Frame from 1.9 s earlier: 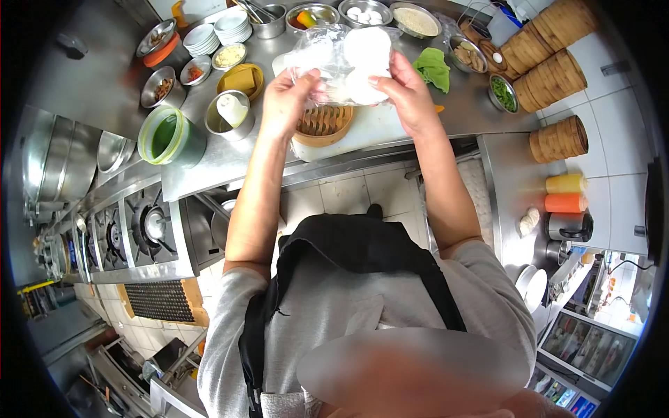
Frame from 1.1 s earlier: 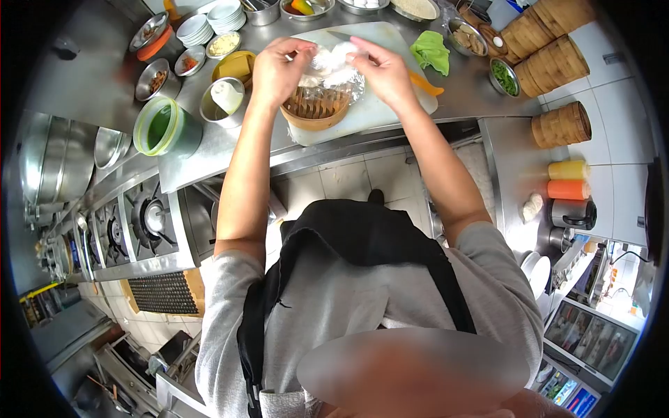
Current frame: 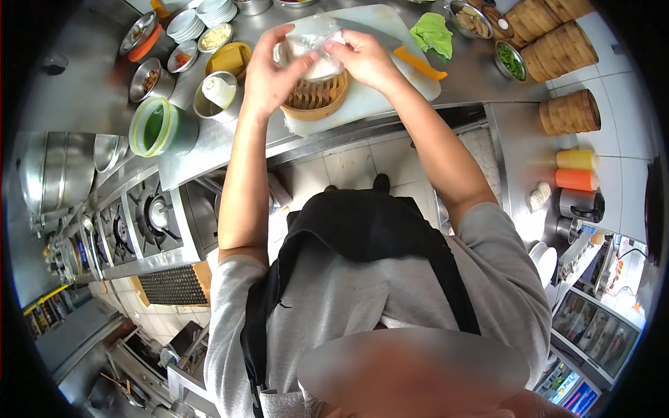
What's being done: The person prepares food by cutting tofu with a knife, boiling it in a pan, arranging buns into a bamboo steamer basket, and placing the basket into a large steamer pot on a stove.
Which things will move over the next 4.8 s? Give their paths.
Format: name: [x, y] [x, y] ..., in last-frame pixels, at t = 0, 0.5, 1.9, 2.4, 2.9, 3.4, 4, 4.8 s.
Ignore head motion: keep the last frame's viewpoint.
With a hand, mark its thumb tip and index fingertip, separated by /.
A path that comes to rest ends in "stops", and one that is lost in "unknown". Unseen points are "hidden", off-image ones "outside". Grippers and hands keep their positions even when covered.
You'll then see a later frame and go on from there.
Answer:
clear plastic bun bag: [311, 52] [317, 43] hidden hidden outside stops
left hand: [310, 50]/[299, 36] [321, 77]/[298, 48] [305, 100]/[283, 79] [304, 68]/[282, 53] [302, 62]/[289, 38] [305, 59]/[282, 53] [280, 62]/[264, 54] [386, 116]/[383, 95]
right hand: [324, 51]/[328, 52] [323, 63]/[324, 53] [324, 100]/[334, 79] [323, 66]/[322, 40] [326, 73]/[327, 45] [326, 67]/[326, 42] [372, 57]/[376, 30] [531, 176]/[542, 180]

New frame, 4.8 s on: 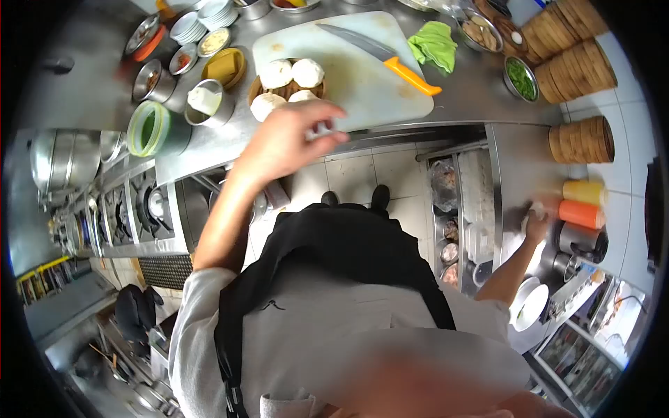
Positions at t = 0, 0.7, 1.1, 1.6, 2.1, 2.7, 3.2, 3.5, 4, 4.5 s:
clear plastic bun bag: [535, 217] [384, 103] [337, 102] [350, 113] [356, 105] [299, 31] [289, 56] [289, 54] [291, 58] [303, 41]
white bun: hidden hidden hidden hidden hidden hidden hidden hidden [257, 82] [265, 93]
left hand: [338, 139]/[338, 116] [362, 110]/[354, 105] [342, 117]/[329, 79] [333, 116]/[329, 105] [309, 77]/[314, 73] [260, 28]/[265, 14] [251, 51]/[250, 50] [243, 47]/[244, 46] [247, 44]/[254, 40] [269, 69]/[258, 48]
right hand: [531, 206]/[543, 211] [402, 112]/[393, 91] [381, 105]/[355, 90] [345, 117]/[352, 90] [348, 124]/[352, 93] [314, 39]/[327, 20] [306, 37]/[312, 34] [307, 36]/[314, 31] [300, 56]/[304, 49] [299, 48]/[305, 48]

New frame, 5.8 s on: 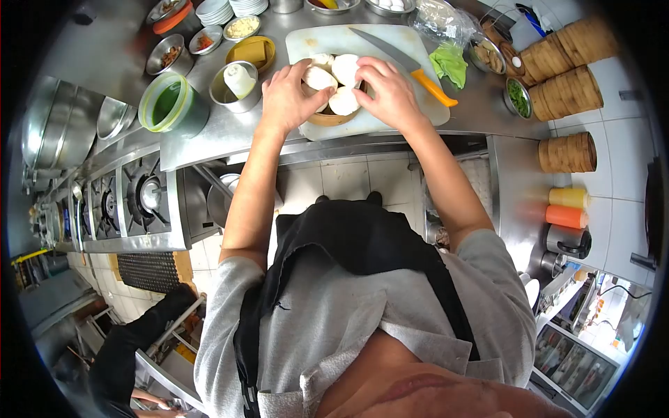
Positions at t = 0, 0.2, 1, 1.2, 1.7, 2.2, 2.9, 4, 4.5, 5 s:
bamboo steamer basket for buns: [330, 98] [330, 98] [330, 98] [330, 98] [324, 96] [292, 140] [153, 225] [111, 221] [40, 149] [48, 85]
white bun: [344, 100] [344, 100] [344, 100] [344, 100] [345, 97] [321, 139] [164, 232] [112, 246] [35, 163] hidden
white bun: [319, 78] [320, 78] [319, 81] [319, 81] [318, 78] [273, 124] [134, 226] [87, 222] hidden hidden
white bun: [347, 70] [346, 68] [345, 70] [348, 70] [348, 67] [321, 98] [151, 199] [103, 228] [31, 133] hidden
left hand: [332, 92]/[309, 63] [334, 92]/[310, 62] [300, 117]/[274, 86] [285, 163]/[266, 139] [295, 301]/[286, 299] [284, 333]/[284, 333] [150, 304]/[145, 296] unknown
right hand: [357, 85]/[363, 69] [355, 83]/[363, 57] [349, 70]/[363, 59] [369, 72]/[378, 68] [358, 82]/[355, 87] [336, 116]/[336, 128] [164, 211]/[171, 214] [116, 238]/[123, 236] [36, 127]/[46, 129] unknown

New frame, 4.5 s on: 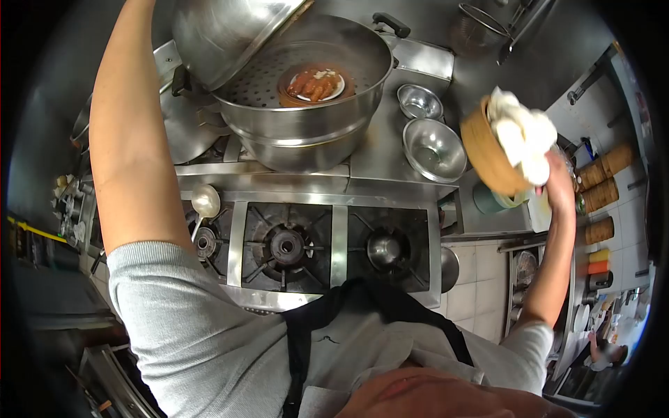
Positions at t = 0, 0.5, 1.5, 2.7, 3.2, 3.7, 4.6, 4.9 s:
bamboo steamer basket for buns: [504, 146] [351, 17] [321, 51] stops
domed steel steamer lid: [235, 31] [225, 40] [207, 16] [304, 41] [350, 56] [345, 44] [272, 35] [225, 35]
metal tongs: hidden hidden hidden [584, 39] hidden hidden [589, 86] [430, 31]
left hand: outside outside outside outside outside [189, 41]/[182, 22] outside outside
right hand: [537, 133]/[527, 145] [373, 8]/[374, 24] [368, 28]/[372, 29] [526, 256]/[526, 241] [556, 191]/[558, 172] [549, 38]/[537, 34] unknown

